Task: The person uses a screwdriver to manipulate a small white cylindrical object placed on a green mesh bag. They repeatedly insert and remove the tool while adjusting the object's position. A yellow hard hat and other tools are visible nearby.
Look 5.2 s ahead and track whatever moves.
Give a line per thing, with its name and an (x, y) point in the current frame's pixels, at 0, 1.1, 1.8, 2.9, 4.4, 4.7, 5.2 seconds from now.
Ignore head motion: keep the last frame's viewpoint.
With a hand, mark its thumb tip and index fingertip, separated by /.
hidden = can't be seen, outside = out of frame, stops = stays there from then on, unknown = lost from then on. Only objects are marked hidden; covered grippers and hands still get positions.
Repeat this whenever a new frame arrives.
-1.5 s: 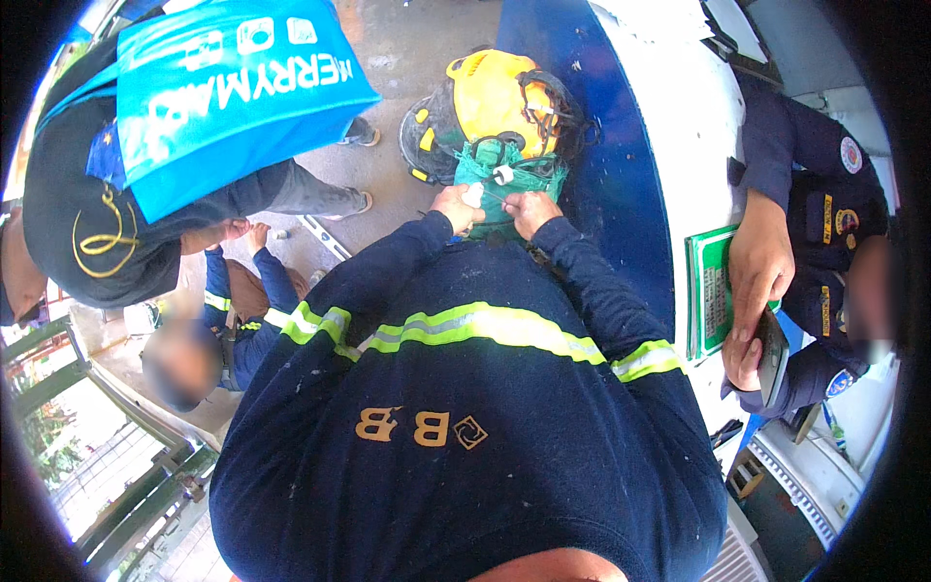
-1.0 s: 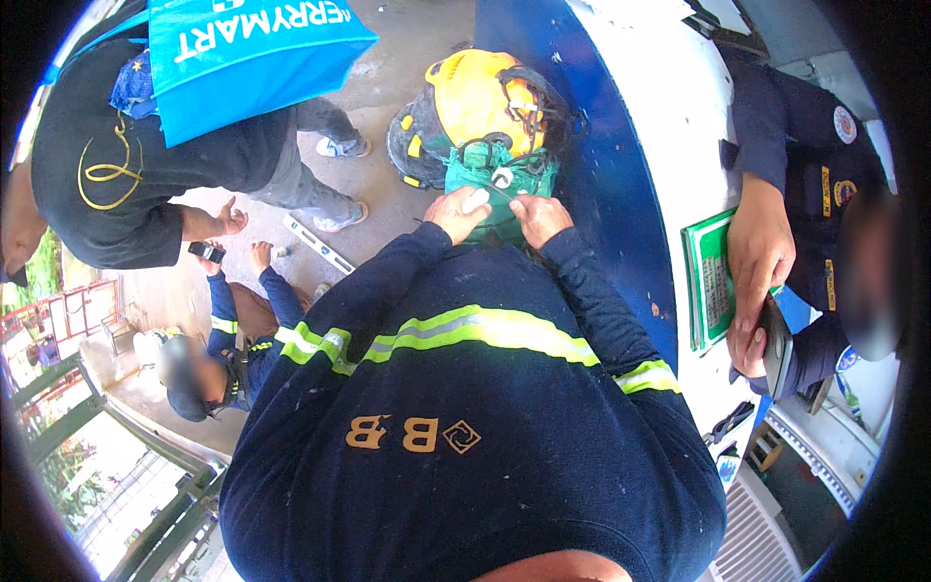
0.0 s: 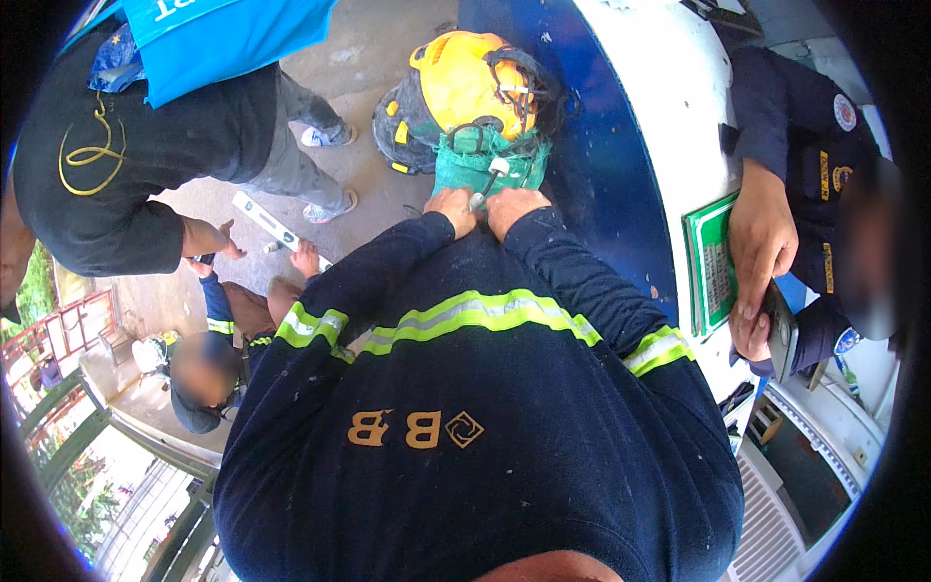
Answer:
yellow-handled screwdriver: hidden hidden hidden (480, 197) (518, 211) (545, 204) (535, 215)
black power cable: (489, 182) (475, 180) hidden hidden (521, 187) (511, 198) (480, 214)
left hand: (478, 212)/(469, 201) (467, 209)/(454, 200) (467, 214)/(454, 197) (470, 219)/(463, 208) (476, 234)/(469, 204) (471, 233)/(467, 212) (490, 244)/(479, 218)
right hand: (499, 208)/(502, 210) (489, 203)/(488, 203) (481, 205)/(478, 206) (485, 202)/(481, 197) (522, 212)/(526, 212) (531, 209)/(536, 215) (489, 177)/(489, 196)

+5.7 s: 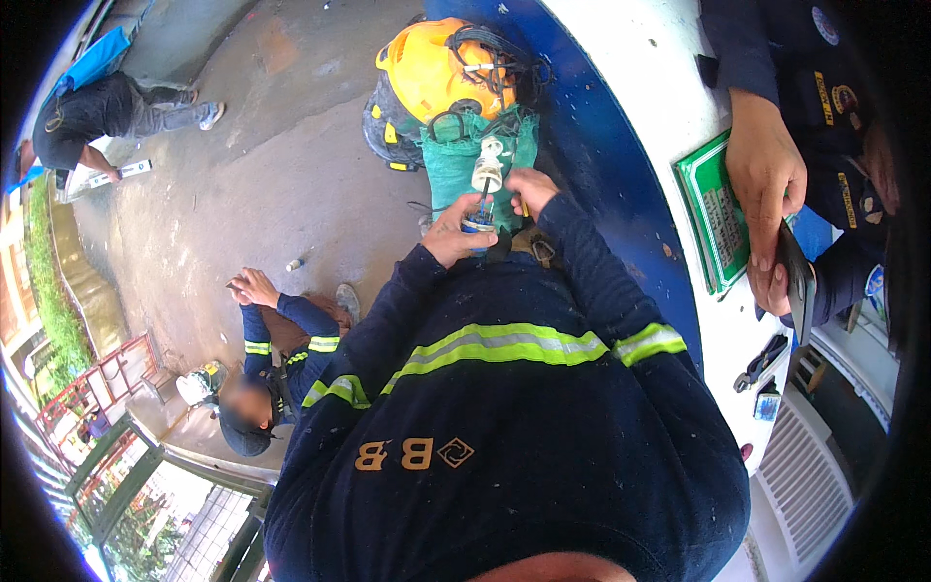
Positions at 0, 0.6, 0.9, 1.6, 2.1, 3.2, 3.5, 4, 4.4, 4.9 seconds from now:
yellow-handled screwdriver: (522, 204) (543, 202) (535, 213) (526, 215) (530, 210) (519, 210) (528, 223) (510, 222) (509, 221) (505, 227)
blue plug insert: (477, 227) (489, 213) (494, 213) (498, 214) (490, 212) (488, 212) (488, 212) (486, 220) stops
white cylindrical plug housing: (487, 173) (500, 159) (499, 158) (501, 159) (495, 159) (496, 157) (496, 158) (497, 159) (494, 159) (500, 163)
black power cable: (484, 194) (496, 183) (496, 182) (500, 184) (491, 183) (491, 182) (491, 183) (447, 207) (443, 206) (452, 205)
left hand: (493, 235)/(488, 202) (506, 227)/(494, 195) (509, 225)/(497, 197) (512, 228)/(498, 195) (503, 221)/(488, 194) (503, 224)/(490, 195) (499, 219)/(487, 189) (496, 227)/(485, 200) (493, 222)/(484, 197) (498, 229)/(492, 203)
right hand: (506, 180)/(504, 181) (549, 210)/(560, 197) (544, 223)/(551, 207) (526, 224)/(540, 204) (539, 229)/(537, 207) (533, 221)/(529, 199) (528, 228)/(530, 212) (523, 229)/(513, 222) (519, 229)/(510, 234) (535, 245)/(520, 231)

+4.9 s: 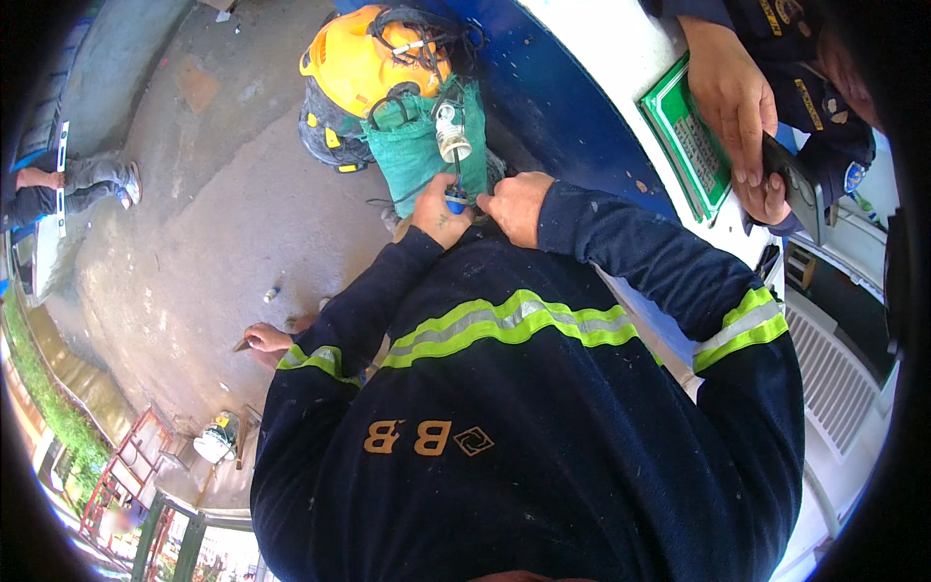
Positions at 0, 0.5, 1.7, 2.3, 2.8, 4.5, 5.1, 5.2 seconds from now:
yellow-handled screwdriver: (474, 202) (474, 199) (476, 205) (485, 202) (478, 201) hidden (485, 166) (491, 175)
blue plug insert: (455, 199) (450, 197) (462, 206) (473, 208) (458, 220) (472, 229) hidden hidden
left hand: (466, 205)/(454, 180) (465, 204)/(447, 179) (474, 213)/(456, 186) (479, 218)/(465, 190) (466, 213)/(462, 197) (475, 199)/(485, 203) (457, 171)/(464, 172) (466, 176)/(470, 174)
right hand: (510, 213)/(491, 202) (498, 209)/(495, 206) (488, 216)/(490, 211) (513, 212)/(505, 202) (491, 207)/(488, 196) (495, 206)/(477, 194) (466, 165)/(466, 179) (471, 182)/(480, 191)

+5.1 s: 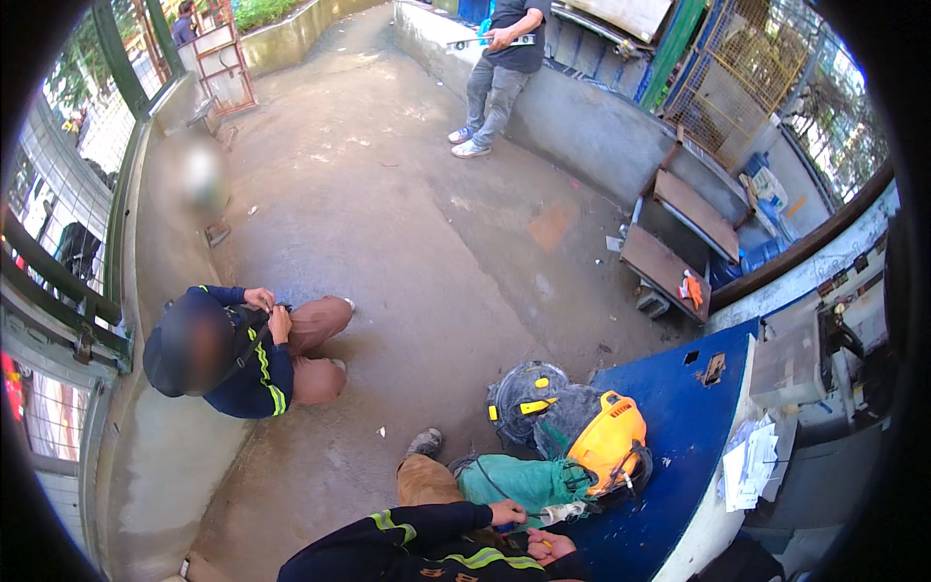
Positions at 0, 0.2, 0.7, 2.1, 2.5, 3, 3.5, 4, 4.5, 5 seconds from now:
yellow-handled screwdriver: (543, 543) (535, 547) hidden (534, 546) (531, 538) (511, 527) (518, 524) (520, 517) (546, 516) (574, 514)
blue plug insert: hidden hidden hidden hidden hidden (492, 523) (495, 522) (496, 515) (493, 511) (521, 511)
white cylindrical plug housing: (561, 512) (553, 516) (551, 513) (553, 520) (551, 512) (546, 517) (542, 516) (551, 515) stops
left hand: (526, 520)/(522, 523) (517, 523)/(515, 523) (507, 523)/(505, 523) (515, 526)/(510, 528) (515, 513)/(508, 516) (512, 519)/(502, 522) (512, 516)/(499, 522) (514, 512)/(503, 518) (516, 514)/(506, 513) (540, 499)/(535, 496)
right hand: (538, 530)/(528, 533) (525, 535)/(520, 543) (516, 535)/(511, 536) (541, 531)/(521, 530) (539, 527)/(522, 528) (513, 534)/(506, 535) (525, 535)/(527, 531) (519, 518)/(526, 514) (538, 532)/(540, 528) (613, 511)/(605, 504)

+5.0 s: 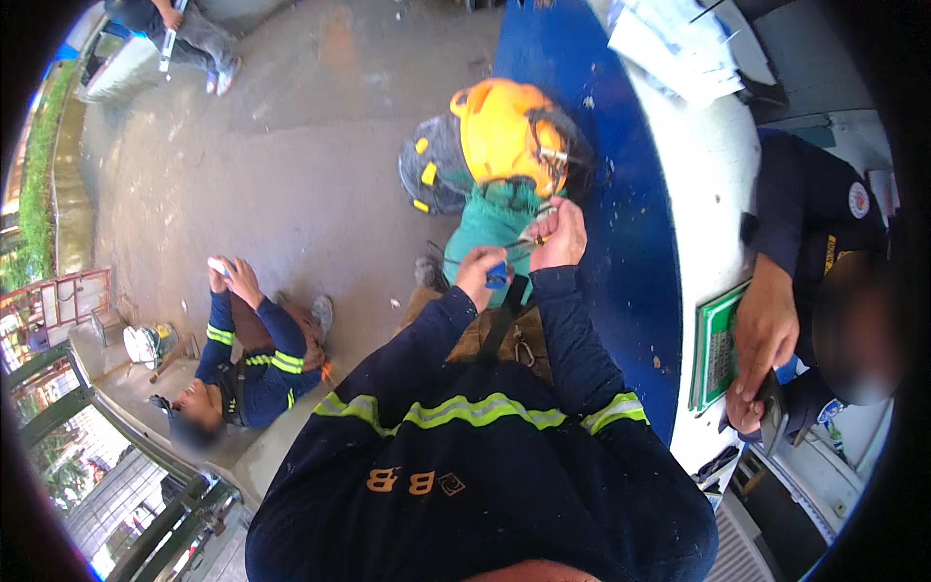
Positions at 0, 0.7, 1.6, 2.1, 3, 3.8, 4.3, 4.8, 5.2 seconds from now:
yellow-handled screwdriver: (532, 242) (533, 267) (522, 286) (515, 289) (520, 278) (512, 263) (528, 317) (528, 308) (527, 300)
blue plug insert: (496, 275) (495, 292) (502, 298) (497, 286) (483, 306) (486, 300) (488, 290) (482, 297) (490, 299)
left hand: (498, 251)/(497, 250) (487, 277)/(491, 264) (498, 277)/(503, 293) (494, 268)/(499, 285) (490, 275)/(496, 296) (484, 269)/(493, 285) (489, 264)/(496, 286) (496, 307)/(491, 294) (492, 311)/(487, 292)
right hand: (573, 205)/(557, 204) (579, 246)/(569, 230) (583, 282)/(574, 274) (544, 301)/(538, 302) (511, 294)/(548, 272) (532, 281)/(524, 268) (535, 310)/(516, 320) (521, 303)/(520, 301) (525, 270)/(511, 274)

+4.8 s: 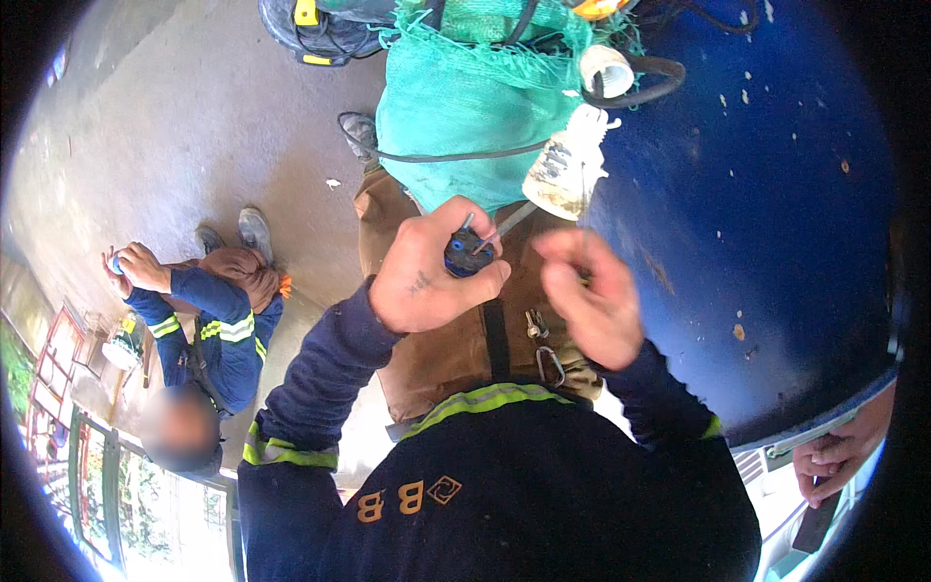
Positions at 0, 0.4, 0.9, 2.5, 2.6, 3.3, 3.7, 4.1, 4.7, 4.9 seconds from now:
yellow-handled screwdriver: (569, 277) (563, 251) hidden (605, 201) (608, 209) (658, 417) (671, 451) (686, 440) (636, 369) (664, 173)
blue plug insert: (468, 253) (485, 247) (502, 180) (453, 417) (452, 429) (445, 536) (450, 577) (460, 581) (509, 381) (484, 366)
white cylindrical plug housing: (567, 167) (582, 174) (575, 75) (617, 74) stops
black power cable: (465, 156) (458, 179) hidden (531, 172) stops
left hand: (502, 273)/(485, 241) (492, 272)/(475, 232) (522, 218)/(489, 181) (487, 410)/(477, 396) (450, 421)/(459, 400) (369, 536)/(499, 528) outside/(544, 572) outside/(548, 581) (468, 347)/(509, 346) (459, 322)/(491, 309)
right hand: (554, 266)/(551, 257) (558, 194)/(526, 200) (564, 70)/(548, 104) (610, 153)/(570, 172) (609, 176)/(575, 193) (625, 431)/(592, 406) (621, 480)/(592, 451) (632, 471)/(605, 441) (609, 403)/(620, 350) (641, 174)/(625, 165)

